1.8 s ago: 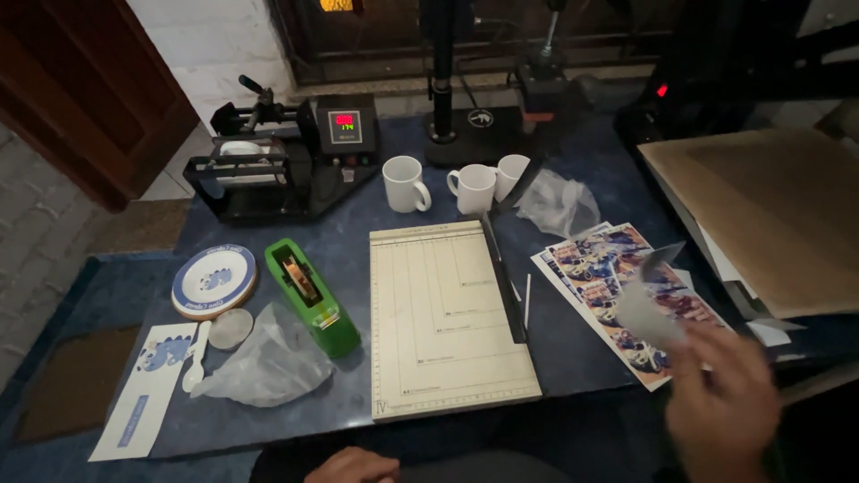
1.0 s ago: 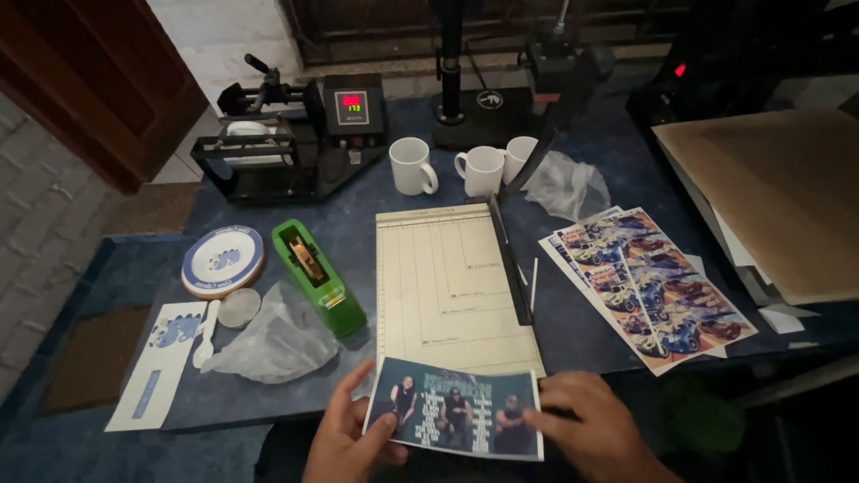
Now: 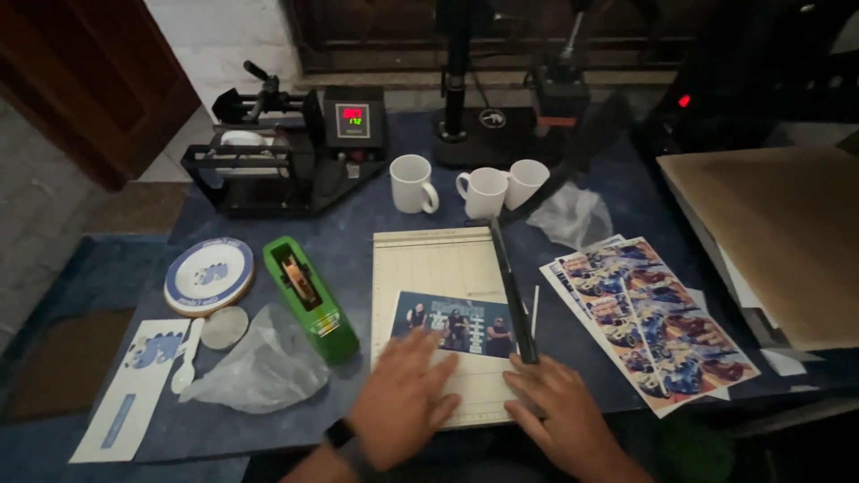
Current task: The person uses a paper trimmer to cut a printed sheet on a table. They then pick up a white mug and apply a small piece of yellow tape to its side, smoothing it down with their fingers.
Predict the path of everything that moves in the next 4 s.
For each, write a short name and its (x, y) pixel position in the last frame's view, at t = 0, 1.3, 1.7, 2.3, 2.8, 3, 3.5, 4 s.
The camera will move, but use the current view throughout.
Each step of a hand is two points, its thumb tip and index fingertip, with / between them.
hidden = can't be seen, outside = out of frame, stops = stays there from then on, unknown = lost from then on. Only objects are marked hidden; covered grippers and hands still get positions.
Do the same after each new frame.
dark blue printed photo sheet: (454, 326) (458, 261) stops
cream guillotine paper trimmer: (447, 319) (530, 297) (526, 296) (510, 297) (514, 296) (515, 296) (540, 286) (554, 288)
left hand: (456, 398)/(456, 357) (506, 304)/(489, 266) (506, 303)/(486, 266) (504, 304)/(485, 267) (504, 303)/(484, 267) (504, 304)/(485, 267) (500, 298)/(483, 265) (499, 296)/(482, 261)
right hand: (510, 406)/(502, 376) (649, 86)/(599, 125) (638, 86)/(603, 130) (625, 89)/(598, 128) (635, 86)/(601, 132) (634, 92)/(600, 132) (621, 200)/(598, 232) (627, 234)/(598, 261)

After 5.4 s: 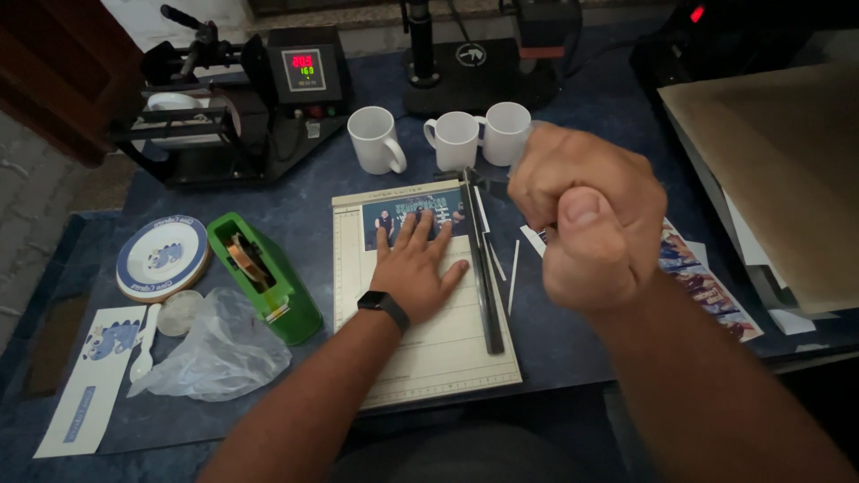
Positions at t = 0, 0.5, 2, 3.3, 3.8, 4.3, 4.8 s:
dark blue printed photo sheet: (416, 220) (415, 220) (417, 215) (437, 280) (421, 239) (414, 225) (415, 220)
cream guillotine paper trimmer: (420, 287) (414, 287) (425, 288) (455, 297) (432, 293) (432, 278) (434, 275)
left hand: (467, 260)/(450, 222) (467, 261)/(450, 221) (470, 257)/(452, 218) (456, 290)/(438, 261) (422, 259)/(443, 239) (449, 239)/(453, 222) (450, 240)/(454, 219)
right hand: (567, 189)/(536, 224) (579, 332)/(563, 354) (574, 341)/(579, 345) (552, 43)/(529, 116) (548, 38)/(540, 114) stops

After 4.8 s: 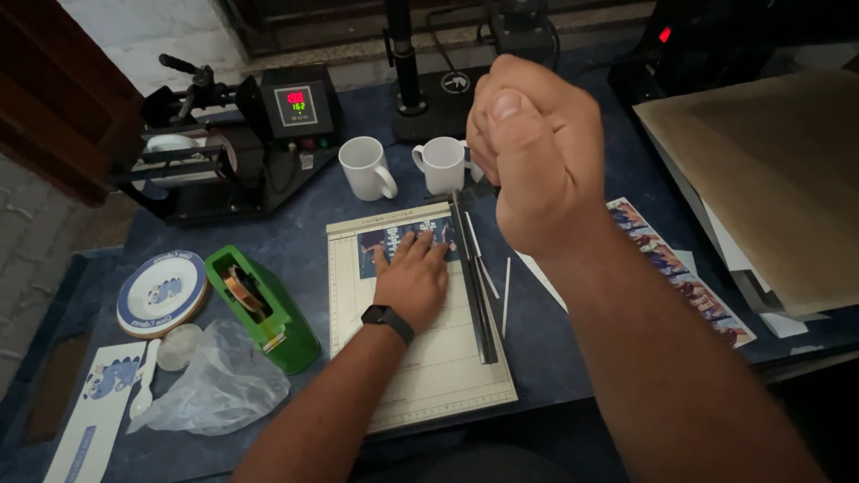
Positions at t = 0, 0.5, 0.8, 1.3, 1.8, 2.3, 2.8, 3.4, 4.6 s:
cream guillotine paper trimmer: (416, 309) (418, 307) (420, 308) (421, 308) (421, 308) (420, 309) (412, 310) (417, 307) (397, 315)
left hand: (443, 266)/(446, 245) (442, 265)/(446, 244) (444, 264)/(446, 243) (443, 264)/(446, 245) (444, 265)/(446, 244) (445, 265)/(446, 245) (444, 266)/(446, 246) (445, 263)/(447, 243) (441, 261)/(438, 267)
right hand: (500, 94)/(501, 156) (499, 95)/(496, 155) (499, 100)/(501, 160) (499, 106)/(494, 165) (501, 107)/(497, 165) (501, 111)/(502, 169) (533, 382)/(537, 397) (522, 476)/(530, 478) (506, 90)/(510, 146)

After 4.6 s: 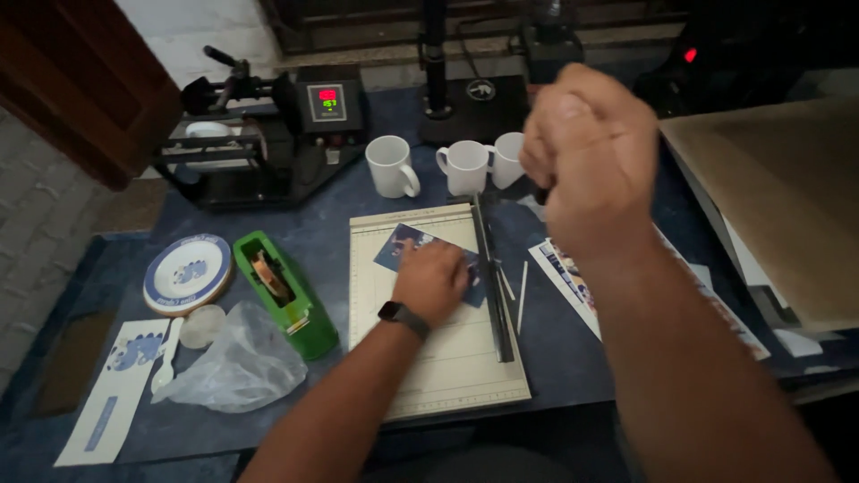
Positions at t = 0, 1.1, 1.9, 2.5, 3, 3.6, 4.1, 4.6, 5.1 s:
dark blue printed photo sheet: (432, 264) (461, 275) stops
cream guillotine paper trimmer: (434, 306) (504, 278) (501, 278) (500, 278) (499, 277) (493, 276) (440, 290) (438, 299) (440, 298)
left hand: (460, 264)/(456, 270) (477, 277)/(475, 254) stops
right hand: (554, 101)/(552, 153) (556, 111)/(549, 162) (553, 111)/(541, 162) (553, 113)/(537, 160) (552, 114)/(540, 161) (546, 170)/(547, 217) (557, 404)/(561, 420) (530, 472)/(545, 479) (557, 466)/(540, 450)

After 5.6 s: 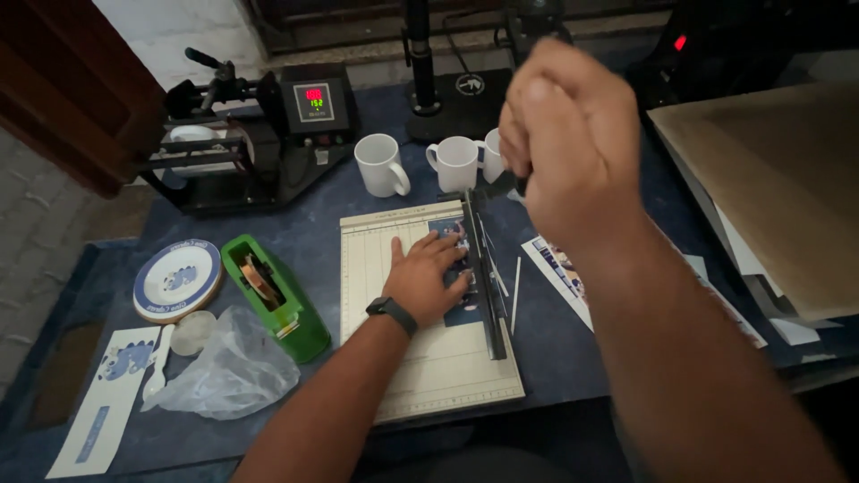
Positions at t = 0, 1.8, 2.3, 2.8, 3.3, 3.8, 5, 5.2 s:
dark blue printed photo sheet: (456, 272) (342, 428) (332, 425) (355, 395) (368, 391) stops
cream guillotine paper trimmer: (427, 306) (412, 309) (412, 309) (412, 309) (412, 309) (412, 309) (436, 297) (443, 296)
green tape dispenser: (275, 298) (275, 298) (275, 298) (275, 298) (277, 298) (270, 288) (265, 280) (265, 280)
crumpled clear plastic bag: (228, 369) (228, 369) (228, 369) (228, 369) (186, 363) (176, 366) (202, 367) (202, 367)
left hand: (468, 274)/(466, 252) (333, 471)/(345, 445) (301, 450)/(311, 437) (316, 384)/(321, 359) (293, 349)/(256, 321) (266, 343)/(248, 316) (384, 408)/(341, 340) (394, 409)/(349, 340)
right hand: (530, 87)/(531, 142) (537, 309)/(527, 285) unknown

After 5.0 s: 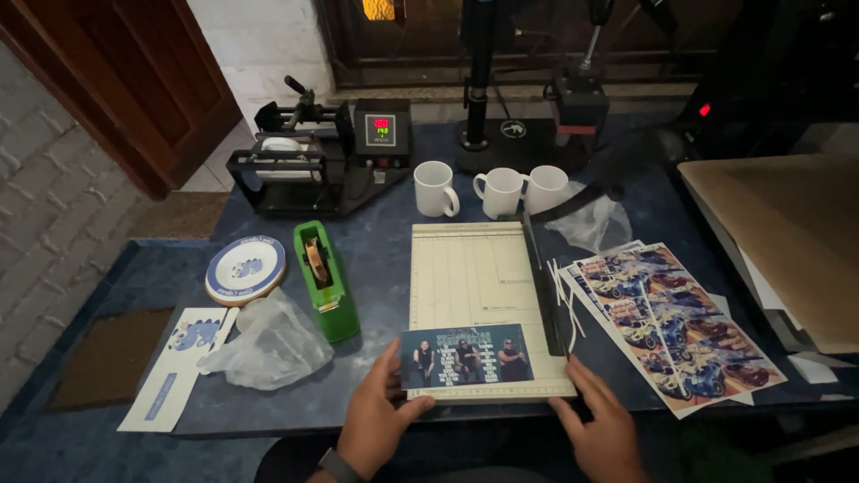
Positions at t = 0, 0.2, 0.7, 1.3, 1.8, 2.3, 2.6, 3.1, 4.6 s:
dark blue printed photo sheet: (466, 357) (466, 357) (476, 338) (481, 275) stops
white mug: (434, 189) (434, 189) (434, 189) (434, 189) (437, 189) (441, 193) (442, 184) (459, 288) (465, 350)
left hand: (430, 402)/(394, 337) (439, 403)/(401, 338) (417, 357)/(418, 332) (433, 288)/(431, 270) (444, 207)/(415, 169) (452, 206)/(431, 156) (450, 194)/(429, 152) (479, 308)/(443, 235) (323, 354)/(304, 333)
right hand: (555, 402)/(566, 363) (563, 401)/(575, 360) (577, 426)/(589, 382) (607, 389)/(599, 364) (604, 401)/(598, 380) (604, 429)/(596, 402) (604, 421)/(597, 393) (599, 387)/(594, 364) (543, 394)/(537, 363)

